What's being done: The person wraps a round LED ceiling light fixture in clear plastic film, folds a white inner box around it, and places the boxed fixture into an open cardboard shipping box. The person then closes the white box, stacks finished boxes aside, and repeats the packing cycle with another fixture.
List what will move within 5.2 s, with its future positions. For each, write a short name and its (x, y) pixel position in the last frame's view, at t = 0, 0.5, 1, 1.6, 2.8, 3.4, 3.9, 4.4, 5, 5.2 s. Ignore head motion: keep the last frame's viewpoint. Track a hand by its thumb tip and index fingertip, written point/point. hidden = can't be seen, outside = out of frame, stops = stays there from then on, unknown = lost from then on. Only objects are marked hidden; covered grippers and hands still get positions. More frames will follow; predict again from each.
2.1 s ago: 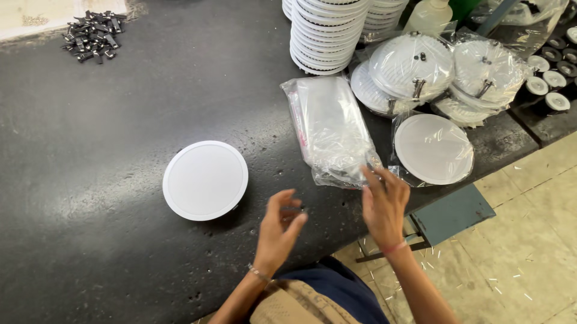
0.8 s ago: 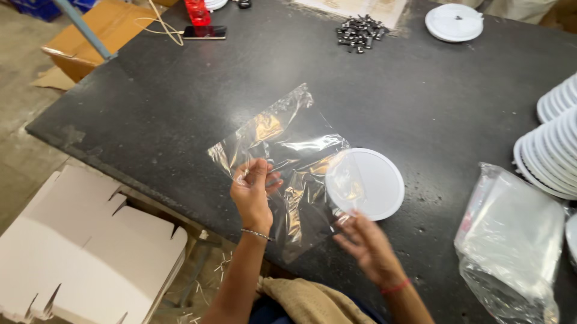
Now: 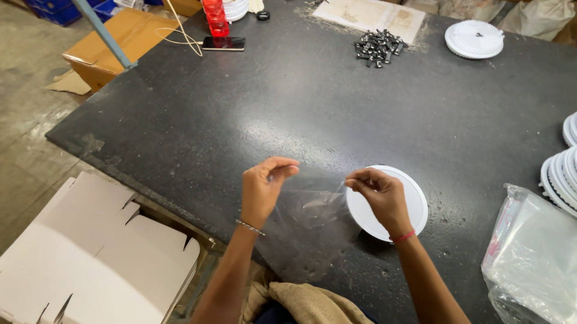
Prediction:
round white LED light fixture: (388, 203) (388, 203) (388, 203) (388, 203) (438, 257) (409, 322) (388, 280) (384, 268) (370, 257) (387, 248)
clear plastic bag: (311, 221) (317, 218) (298, 216) (308, 224) (334, 202) (363, 237) (327, 242) (313, 252) (365, 229) (403, 239)
left hand: (296, 168)/(294, 162) (284, 168)/(287, 177) (274, 138)/(260, 158) (278, 225)/(290, 197) (321, 225)/(331, 194) (356, 269)/(382, 238) (363, 299)/(385, 260) (384, 223)/(387, 207) (443, 271)/(439, 268) (451, 283)/(448, 267)
right hand: (348, 182)/(347, 177) (354, 179)/(348, 174) (344, 152)/(344, 171) (358, 222)/(345, 200) (501, 242)/(487, 240) (461, 312)/(445, 308) (436, 303)/(424, 295) (430, 284)/(418, 273) (422, 285)/(412, 279) (429, 290)/(420, 283)

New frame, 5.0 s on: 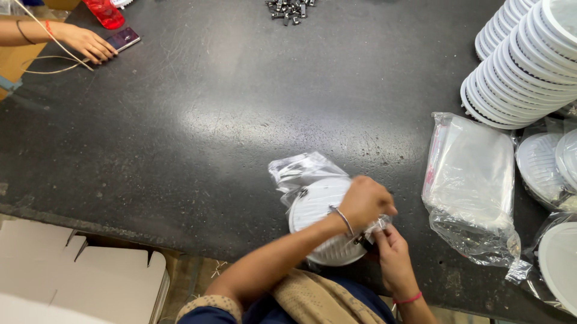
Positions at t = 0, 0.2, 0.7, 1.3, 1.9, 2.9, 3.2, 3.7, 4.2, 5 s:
round white LED light fixture: (326, 219) (341, 205) (356, 189) (336, 176) (350, 184) (329, 245) (330, 244) (324, 246) (325, 247) (329, 252)
clear plastic bag: (317, 193) (351, 193) (358, 187) (339, 184) (353, 186) (326, 225) (333, 224) (324, 234) (324, 238) (331, 243)
left hand: (392, 211)/(388, 209) (395, 222)/(391, 207) (329, 232)/(310, 197) (307, 223)/(318, 186) (333, 197)/(346, 199) (279, 188)/(299, 205) (276, 185)/(298, 201) (308, 216)/(306, 200) (318, 193)/(314, 190) (335, 215)/(321, 202)
right hand: (378, 229)/(369, 226) (386, 232)/(378, 227) (383, 216)/(377, 206) (363, 201)/(373, 185) (403, 231)/(436, 197) (363, 237)/(347, 201) (446, 158)/(435, 159) (349, 226)/(331, 207) (336, 215)/(330, 212) (339, 209)/(330, 209)

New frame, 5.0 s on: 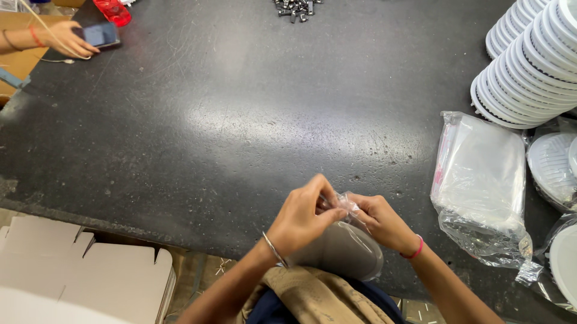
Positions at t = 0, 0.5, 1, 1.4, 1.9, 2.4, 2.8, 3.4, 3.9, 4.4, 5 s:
round white LED light fixture: (338, 250) (329, 247) (345, 258) (549, 306) outside outside stops
clear plastic bag: (340, 241) (329, 242) (343, 254) (538, 301) outside (575, 259) stops
pack of clear plastic bags: (481, 184) (481, 184) (481, 184) (481, 184) (481, 184) (481, 184) (461, 189) hidden hidden hidden hidden
stack of flat cardboard box blanks: (79, 274) (79, 274) (79, 274) (79, 274) (79, 274) (79, 274) (79, 274) (79, 274) (79, 274) (108, 274) (129, 269)
left hand: (344, 214)/(329, 200) (326, 212)/(338, 213) (339, 238)/(351, 219) (359, 220)/(360, 180) (392, 241)/(393, 208) (438, 244)/(423, 196) (406, 219)/(413, 189) (365, 212)/(364, 187) (216, 317)/(201, 311) outside outside
right hand: (347, 207)/(337, 207) (344, 206)/(343, 218) (351, 246)/(346, 221) outside (554, 276)/outside (563, 256)/outside (463, 186)/(490, 176) unknown

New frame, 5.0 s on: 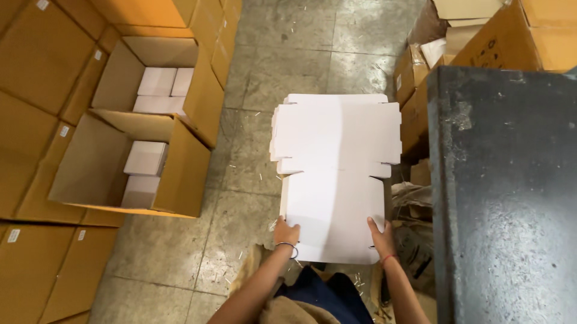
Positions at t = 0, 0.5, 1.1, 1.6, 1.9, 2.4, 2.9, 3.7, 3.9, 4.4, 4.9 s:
stack of flat cardboard box blanks: (335, 176) (330, 180) (328, 195) (320, 219) (355, 173) (446, 205) (501, 322) outside outside outside outside
left hand: (300, 219)/(282, 210) (282, 209)/(283, 208) (243, 171)/(220, 140) (242, 108)/(253, 109) (296, 120)/(304, 111) outside outside outside outside outside outside
right hand: (367, 210)/(373, 212) (375, 212)/(366, 218) (362, 237)/(354, 233) (411, 321)/(393, 305) outside outside outside outside outside outside outside

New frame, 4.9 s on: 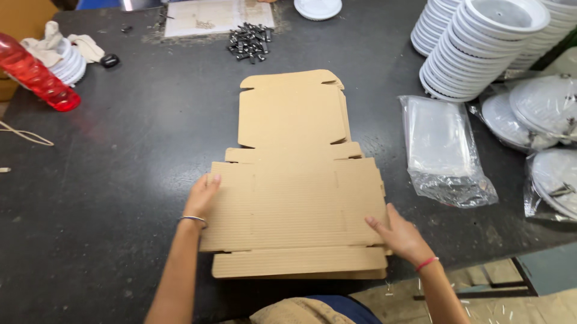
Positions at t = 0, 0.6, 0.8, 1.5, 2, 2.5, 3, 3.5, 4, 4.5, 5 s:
stack of flat cardboard box blanks: (295, 177) (309, 175) (310, 174) (304, 175) (312, 175) (312, 174) (315, 172) stops
left hand: (221, 178)/(221, 177) (236, 199)/(231, 187) (236, 196)/(228, 185) (236, 219)/(221, 207) (236, 221)/(213, 205) (218, 206)/(219, 204) (224, 197)/(224, 197) (224, 193)/(224, 198) (221, 192)/(220, 190) (203, 193)/(209, 192) (185, 203)/(189, 199)
right hand: (370, 219)/(391, 207) (388, 157)/(379, 164) (383, 155)/(376, 166) (399, 197)/(391, 195) (406, 191)/(392, 192) (396, 195)/(390, 191) (396, 195)/(393, 194) (396, 195)/(393, 193) (395, 196)/(393, 194) (395, 196)/(392, 195) (393, 193)/(388, 190)

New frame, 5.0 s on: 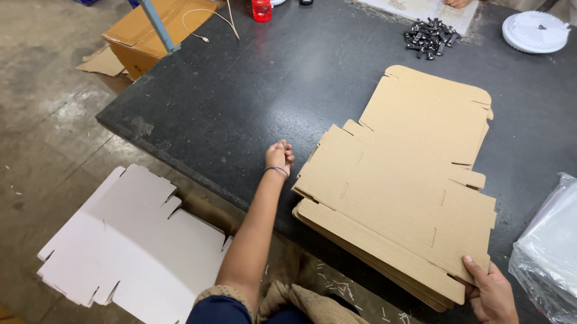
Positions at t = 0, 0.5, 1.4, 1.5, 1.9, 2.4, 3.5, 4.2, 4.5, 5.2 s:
stack of flat cardboard box blanks: (408, 180) (410, 182) (418, 186) (417, 185) (344, 161) stops
white and brown folding box blank: hidden hidden hidden hidden (404, 181) (421, 177) (407, 181) (409, 187) (410, 186) (430, 181)
left hand: (290, 133)/(294, 132) (318, 142)/(318, 148) (257, 210)/(254, 209) (279, 190)/(273, 184) (309, 195)/(312, 190) (341, 210)/(347, 183) (381, 148)/(369, 137) (397, 162)/(389, 160) (388, 125)/(389, 149) (333, 240)/(332, 227)
right hand: (469, 257)/(465, 252) (464, 252)/(461, 246) (473, 256)/(471, 247) (472, 258)/(474, 246) (476, 267)/(474, 253) (453, 271)/(485, 263) (448, 185)/(453, 188) (431, 190)/(433, 185) (500, 171)/(466, 191) outside/(488, 322)

